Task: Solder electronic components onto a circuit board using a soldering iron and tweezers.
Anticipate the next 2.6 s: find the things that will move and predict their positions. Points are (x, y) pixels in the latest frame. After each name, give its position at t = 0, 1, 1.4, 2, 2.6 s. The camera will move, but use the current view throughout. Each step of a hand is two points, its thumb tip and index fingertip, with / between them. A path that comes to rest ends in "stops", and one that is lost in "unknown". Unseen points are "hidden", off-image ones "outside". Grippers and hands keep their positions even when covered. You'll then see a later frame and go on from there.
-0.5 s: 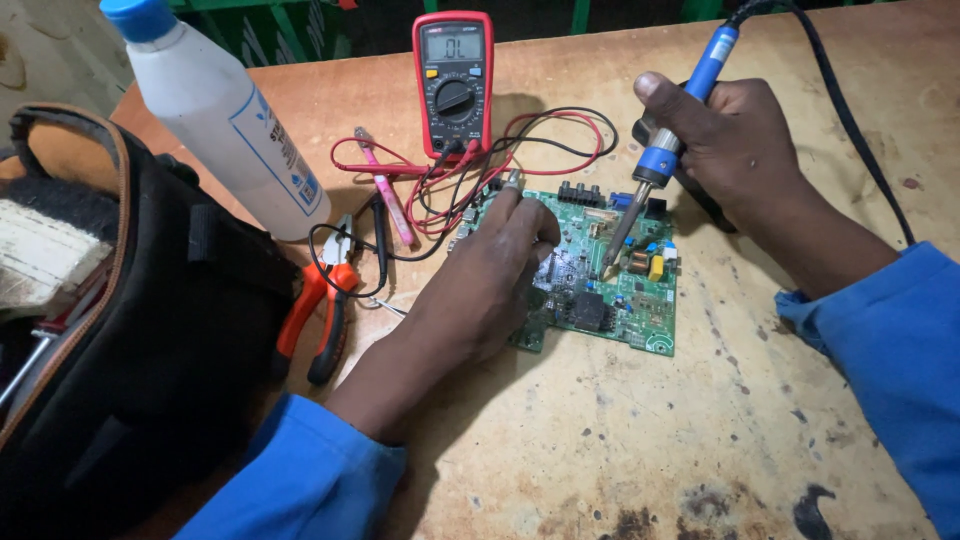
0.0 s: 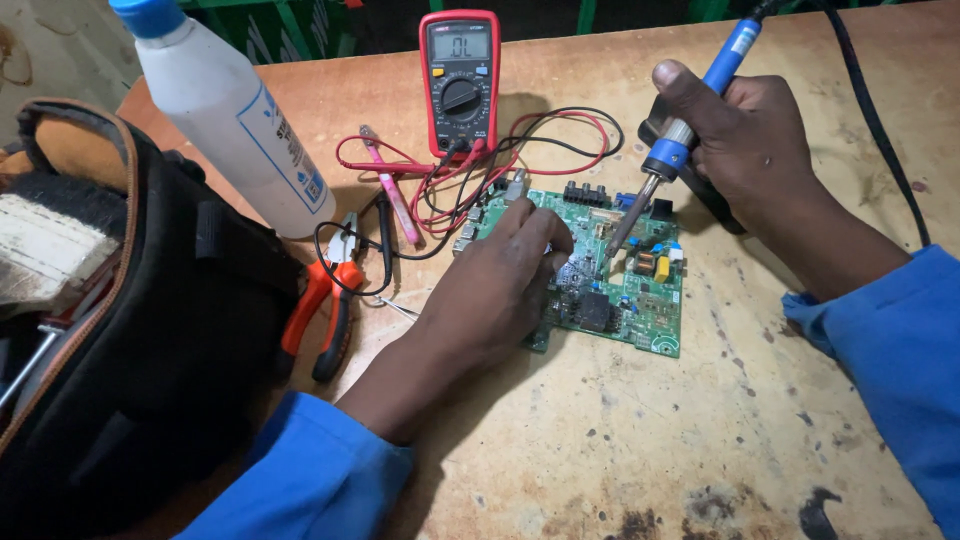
right hand: (659, 69)/(707, 152) (655, 70)/(694, 161) (648, 74)/(683, 158) (650, 73)/(676, 159) (652, 73)/(654, 149)

